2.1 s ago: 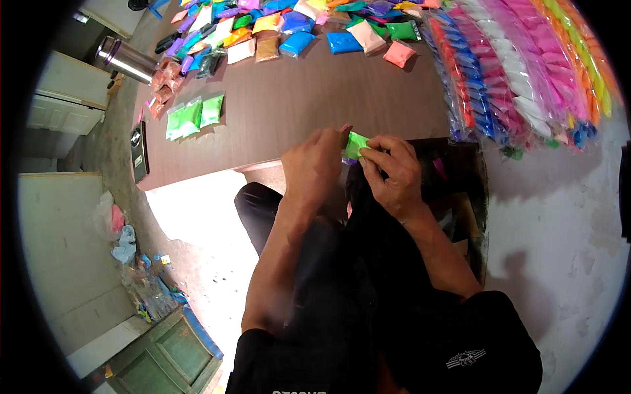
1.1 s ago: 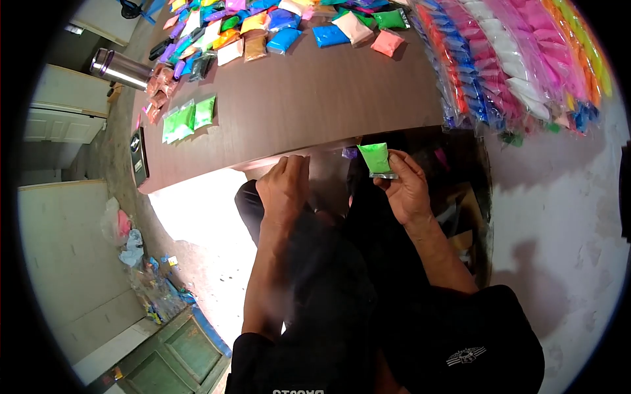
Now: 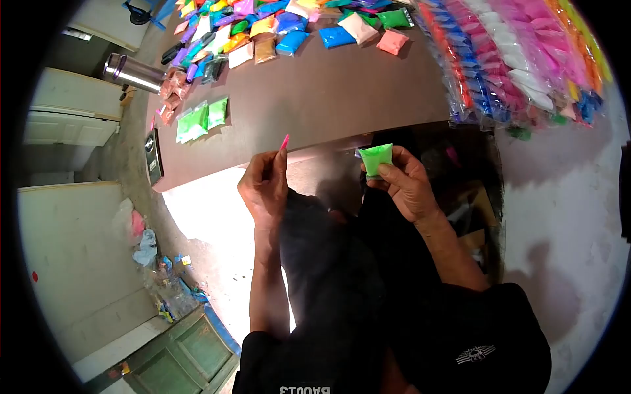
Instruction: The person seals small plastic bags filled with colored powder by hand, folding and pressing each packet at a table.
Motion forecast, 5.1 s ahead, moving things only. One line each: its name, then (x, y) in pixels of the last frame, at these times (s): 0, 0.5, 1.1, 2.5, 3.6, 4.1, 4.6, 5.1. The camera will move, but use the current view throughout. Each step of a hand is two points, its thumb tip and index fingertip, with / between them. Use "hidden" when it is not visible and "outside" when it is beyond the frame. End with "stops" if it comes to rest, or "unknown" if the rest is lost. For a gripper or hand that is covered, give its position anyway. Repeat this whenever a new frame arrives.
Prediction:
small zip bag of bright green powder: (376, 161) (378, 166) (375, 169) (365, 183) (346, 180) (343, 193) (336, 206) (335, 211)
pink plastic spatula: (284, 145) (284, 168) (266, 175) (256, 141) stops
left hand: (282, 152)/(278, 157) (284, 173)/(284, 173) (261, 182)/(264, 182) (343, 192)/(340, 187) (328, 188)/(340, 203) (337, 195)/(339, 194) (326, 194)/(331, 191) (323, 193)/(328, 194)
right hand: (383, 164)/(380, 152) (384, 170)/(381, 158) (381, 173)/(377, 162) (368, 191)/(361, 174) (372, 172)/(368, 151) (347, 188)/(343, 182) (341, 197)/(339, 192) (338, 196)/(337, 194)

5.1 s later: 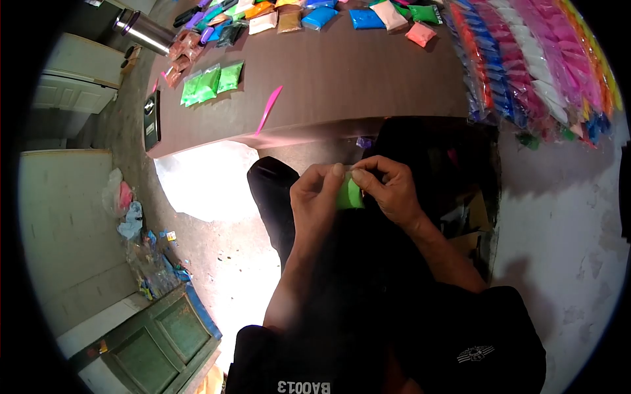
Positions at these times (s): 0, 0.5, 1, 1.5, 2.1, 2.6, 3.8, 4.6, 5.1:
small zip bag of bright green powder: (349, 191) (348, 192) (352, 190) (350, 190) (320, 175) (248, 98) (229, 76) stops
left hand: (340, 170)/(344, 172) (340, 167)/(345, 184) (340, 171)/(344, 187) (340, 178)/(341, 184) (306, 167)/(314, 170) (183, 130)/(189, 133) (183, 118)/(181, 118) (187, 116)/(189, 132) (184, 117)/(186, 125)
right hand: (355, 175)/(353, 173) (348, 179)/(344, 175) (353, 178)/(348, 176) (351, 176)/(346, 177) (318, 158)/(318, 158) (248, 80)/(255, 84) (240, 52)/(248, 53) (315, 45)/(316, 43) (272, 19)/(274, 20)

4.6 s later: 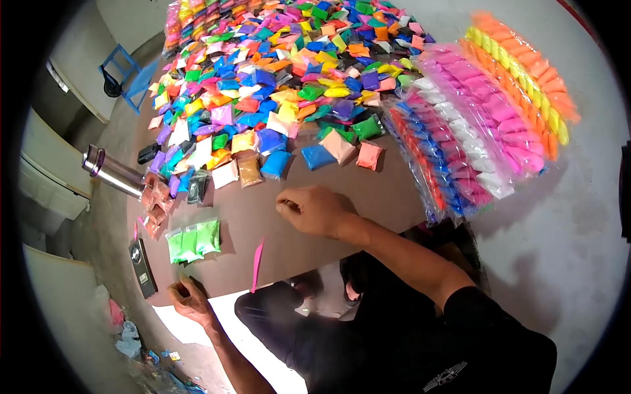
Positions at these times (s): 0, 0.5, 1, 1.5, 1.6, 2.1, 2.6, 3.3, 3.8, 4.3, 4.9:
small zip bag of light green powder: (195, 160) (195, 160) (195, 160) (202, 151) (204, 149) (214, 138) (221, 192) (299, 266) (317, 305) (327, 314) (331, 306)
white powder packet: (201, 153) (201, 153) (201, 153) (201, 153) (205, 148) (255, 111) stops
orange powder packet: (243, 141) (243, 141) (243, 141) (243, 141) (243, 141) (239, 138) (241, 166) stops
left hand: (182, 275)/(187, 288) (179, 275)/(182, 282) (169, 216)/(163, 213) (203, 166)/(193, 158) (202, 166)/(192, 160) (216, 143)/(207, 133) (225, 204)/(216, 196) (296, 283)/(291, 273) (306, 310)/(305, 306) (314, 309)/(317, 307) (329, 305)/(333, 311)
right hand: (282, 208)/(282, 203) (235, 179)/(237, 179) (233, 183)/(236, 182) (235, 184)/(237, 182) (235, 185)/(237, 184) (234, 182)/(236, 176) (227, 189)/(227, 193) (308, 270)/(299, 257) (321, 309)/(317, 299) (325, 309)/(327, 309) (332, 300)/(330, 303)

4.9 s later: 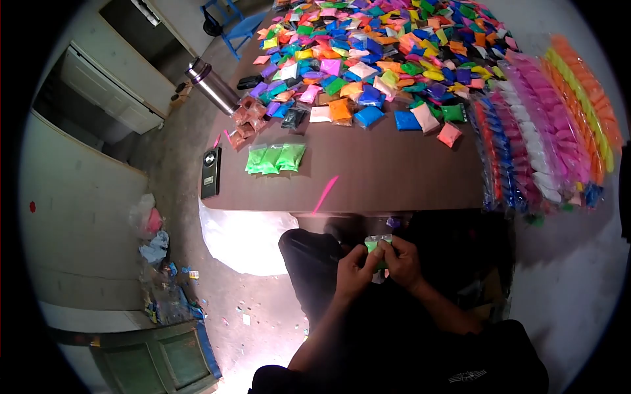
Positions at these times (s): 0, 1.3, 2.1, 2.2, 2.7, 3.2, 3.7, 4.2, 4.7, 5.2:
small zip bag of light green powder: (377, 250) (366, 262) (349, 258) (345, 258) (338, 253) (321, 264) (271, 291) (254, 291) (248, 285) (252, 271)
left hand: (376, 247)/(375, 256) (360, 247)/(367, 257) (348, 253)/(355, 258) (345, 254)/(354, 256) (338, 257)/(345, 256) (313, 265)/(319, 264) (284, 273)/(290, 271) (266, 284)/(273, 277) (244, 295)/(256, 291) (239, 299)/(248, 296)
right hand: (380, 243)/(376, 248) (372, 248)/(368, 255) (359, 241)/(361, 257) (356, 239)/(356, 253) (345, 252)/(349, 237) (334, 252)/(333, 254) (264, 281)/(256, 279) (256, 286)/(254, 278) (273, 268)/(263, 259) (279, 242)/(278, 230)

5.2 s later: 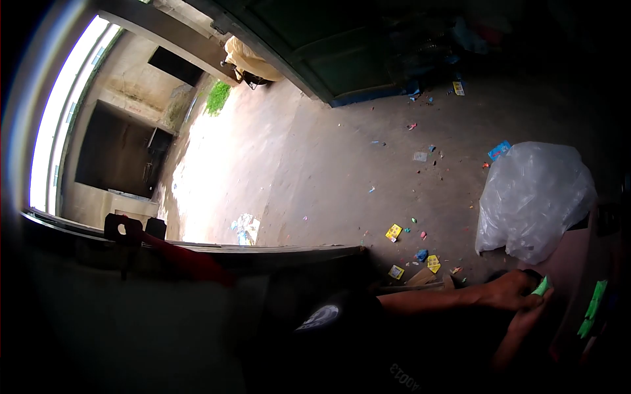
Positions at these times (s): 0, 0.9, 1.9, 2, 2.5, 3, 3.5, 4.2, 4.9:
small zip bag of light green powder: (540, 289) (530, 289) (531, 353) (529, 361) (530, 393) (544, 392) (557, 373) (556, 373) (561, 369)
left hand: (534, 301)/(528, 296) (534, 281)/(526, 280) (537, 359)/(541, 354) (534, 366)/(537, 360) outside/(528, 393) outside/(538, 391) (557, 372)/(555, 366) (561, 372)/(552, 369) (537, 311)/(547, 294)
right hand: (542, 296)/(548, 286) (540, 293)/(540, 283) (532, 342)/(543, 338) (533, 350)/(543, 348) outside unknown

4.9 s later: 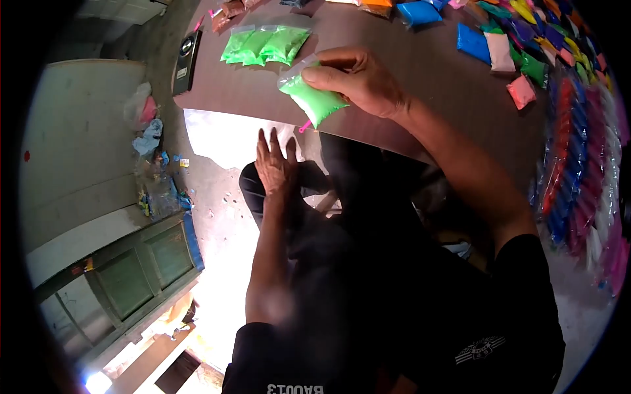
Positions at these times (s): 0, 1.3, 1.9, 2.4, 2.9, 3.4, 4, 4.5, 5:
small zip bag of light green powder: (314, 95) (294, 92) (304, 101) (306, 105) (299, 102) (295, 95) (300, 105) (278, 92) (296, 74)
left hand: (291, 141)/(273, 130) (299, 105)/(301, 116) (294, 112)/(296, 113) (286, 107)/(291, 112) (296, 108)/(296, 102) (297, 110)/(295, 107) (291, 102)/(297, 105) (269, 89)/(275, 95) (282, 90)/(279, 84)
right hand: (307, 78)/(305, 87) (308, 100)/(302, 97) (308, 97)/(318, 98) (310, 98)/(304, 94) (307, 95)/(298, 91) (305, 87)/(294, 80) (309, 93)/(301, 89) (305, 95)/(300, 72) (309, 84)/(299, 76)

